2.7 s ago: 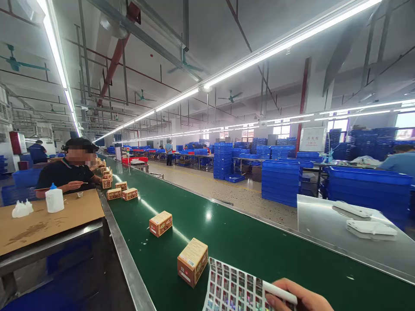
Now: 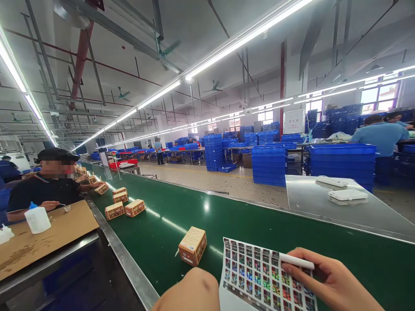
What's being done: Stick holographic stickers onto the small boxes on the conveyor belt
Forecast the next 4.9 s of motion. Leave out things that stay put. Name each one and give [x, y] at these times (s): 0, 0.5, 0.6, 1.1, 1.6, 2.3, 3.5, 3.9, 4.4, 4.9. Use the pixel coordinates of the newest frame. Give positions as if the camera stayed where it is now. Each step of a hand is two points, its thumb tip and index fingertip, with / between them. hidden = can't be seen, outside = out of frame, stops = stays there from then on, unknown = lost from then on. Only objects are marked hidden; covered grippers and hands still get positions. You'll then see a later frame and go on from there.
holographic sticker sheet: [266, 278] [269, 281] [282, 291] outside outside outside hidden outside outside outside
small tan and brown box: [197, 256] [197, 256] [197, 256] [197, 256] [197, 256] outside outside stops
small tan and brown box: [193, 245] [193, 245] [193, 245] [193, 245] [193, 245] [193, 245] [193, 245] [193, 245] [338, 289] [354, 287]
right hand: [282, 262]/[285, 276] [285, 265]/[289, 279] [295, 272]/[299, 287] outside outside outside outside outside outside outside

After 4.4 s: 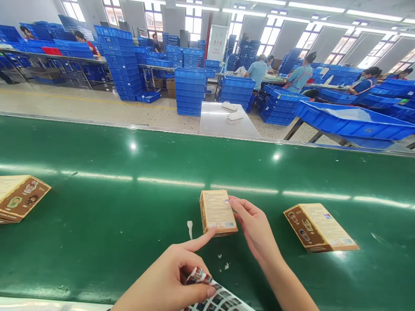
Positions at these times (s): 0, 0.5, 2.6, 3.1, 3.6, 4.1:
holographic sticker sheet: [217, 295] [233, 295] [164, 288] outside outside outside
small tan and brown box: [218, 212] [230, 214] hidden hidden [265, 251] [265, 251]
small tan and brown box: [21, 198] [21, 198] [21, 198] [77, 251] [129, 278] [171, 268]
left hand: [213, 293]/[208, 303] [233, 297]/[223, 310] [163, 295]/[159, 310] outside outside outside
right hand: [231, 198]/[226, 201] [240, 201]/[241, 207] [196, 213]/[194, 191] [143, 246]/[139, 188] [186, 220]/[185, 223] [194, 231]/[200, 239]

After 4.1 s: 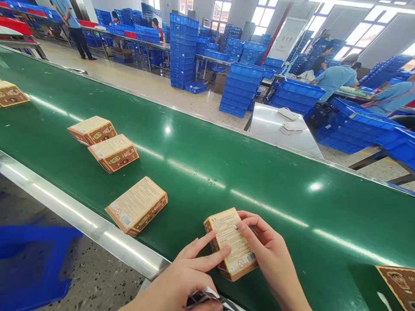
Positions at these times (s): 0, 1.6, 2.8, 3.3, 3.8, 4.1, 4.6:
holographic sticker sheet: [211, 300] hidden hidden outside [247, 307] [233, 297] [185, 291]
small tan and brown box: [230, 244] [304, 284] [304, 284] outside outside stops
small tan and brown box: [137, 206] [192, 231] hidden [302, 265] outside stops
small tan and brown box: [113, 153] [113, 153] [113, 153] [113, 153] [113, 153] [113, 153] [225, 217]
right hand: [239, 221]/[239, 231] [218, 219]/[217, 204] [314, 247]/[311, 238] [380, 278]/[357, 283] [260, 277]/[252, 270] [256, 269]/[249, 279] [224, 227]/[238, 183]

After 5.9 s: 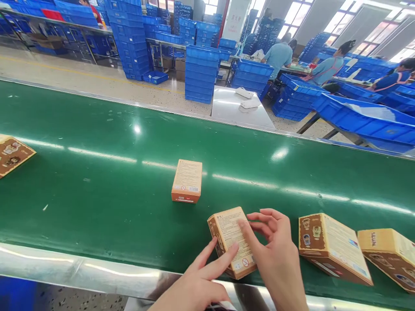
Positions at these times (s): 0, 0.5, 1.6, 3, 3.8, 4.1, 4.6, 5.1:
holographic sticker sheet: hidden [210, 287] hidden [226, 292] [182, 274] [125, 254] [173, 285] [194, 287]
small tan and brown box: [233, 242] [257, 236] [257, 236] [257, 236] hidden hidden hidden hidden
small tan and brown box: [187, 181] [187, 181] [202, 222] [270, 247] stops
small tan and brown box: [13, 155] [13, 155] [13, 155] [13, 155] [13, 155] [100, 184] [130, 226] [165, 223]
left hand: outside [202, 268]/[187, 293] outside [212, 277]/[211, 292] [161, 241]/[159, 266] [115, 209]/[127, 211] [163, 271]/[164, 296] [185, 284]/[182, 301]
right hand: [243, 216]/[254, 214] [218, 249]/[210, 242] [208, 226]/[231, 187] [260, 207]/[261, 201] [225, 235]/[220, 225] [209, 208]/[207, 198] [174, 196]/[176, 204] [187, 203]/[190, 212]

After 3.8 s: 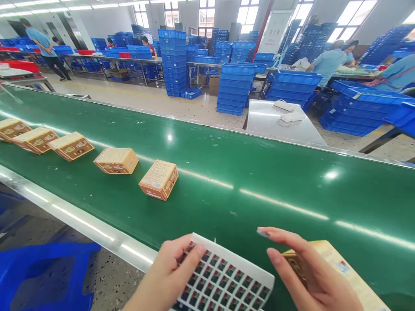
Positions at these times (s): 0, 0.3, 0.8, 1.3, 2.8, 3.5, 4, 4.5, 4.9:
holographic sticker sheet: [220, 278] [170, 243] [210, 286] [229, 298] [230, 288] [235, 285] [237, 285] [244, 285] [249, 292]
small tan and brown box: [159, 180] [166, 181] [197, 218] [215, 224] outside stops
left hand: [202, 240]/[198, 264] [165, 202]/[172, 206] [202, 270]/[201, 293] [219, 291]/[216, 307] [206, 259]/[203, 253] [209, 230]/[202, 265] [213, 249]/[210, 272] [225, 257]/[226, 237] [234, 257]/[234, 271]
right hand: [269, 252]/[263, 240] [248, 219]/[244, 209] [215, 201]/[214, 208] [226, 210]/[227, 219] [264, 267]/[263, 269] [271, 257]/[263, 242] [269, 251]/[262, 260] [261, 255]/[255, 270] [280, 266]/[270, 262]

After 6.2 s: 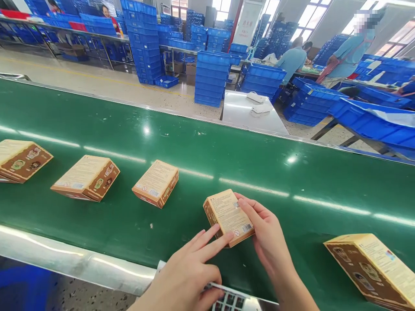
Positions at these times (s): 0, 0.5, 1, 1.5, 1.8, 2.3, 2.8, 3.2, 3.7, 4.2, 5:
holographic sticker sheet: [227, 299] [238, 306] [221, 287] [209, 283] [208, 288] [219, 289] [238, 293] [250, 297] [214, 286] [225, 295] [247, 300]
small tan and brown box: [228, 217] [245, 221] [374, 258] stops
small tan and brown box: [156, 183] [156, 183] [156, 183] [156, 183] [212, 196] [223, 208] [236, 212] [251, 215] [272, 222] stops
small tan and brown box: [86, 178] [86, 178] [86, 178] [86, 178] [86, 178] [86, 178] [86, 178] [86, 178] [86, 178] [86, 178] [254, 214]
left hand: [210, 284]/[214, 298] [235, 298]/[231, 306] [216, 260]/[216, 270] [205, 253]/[204, 267] [202, 266]/[203, 276] [217, 270]/[215, 280] [238, 279]/[233, 284] [243, 283]/[238, 283] [200, 258]/[204, 268] [207, 268]/[212, 281] [233, 278]/[234, 290]
right hand: [241, 199]/[234, 199] [250, 203]/[250, 209] [269, 209]/[265, 201] [236, 250]/[227, 254] [222, 194]/[232, 170] [238, 195]/[232, 196] [246, 198]/[245, 203] [262, 195]/[272, 188] [230, 248]/[215, 250] [257, 207]/[250, 203] [260, 203]/[261, 208]

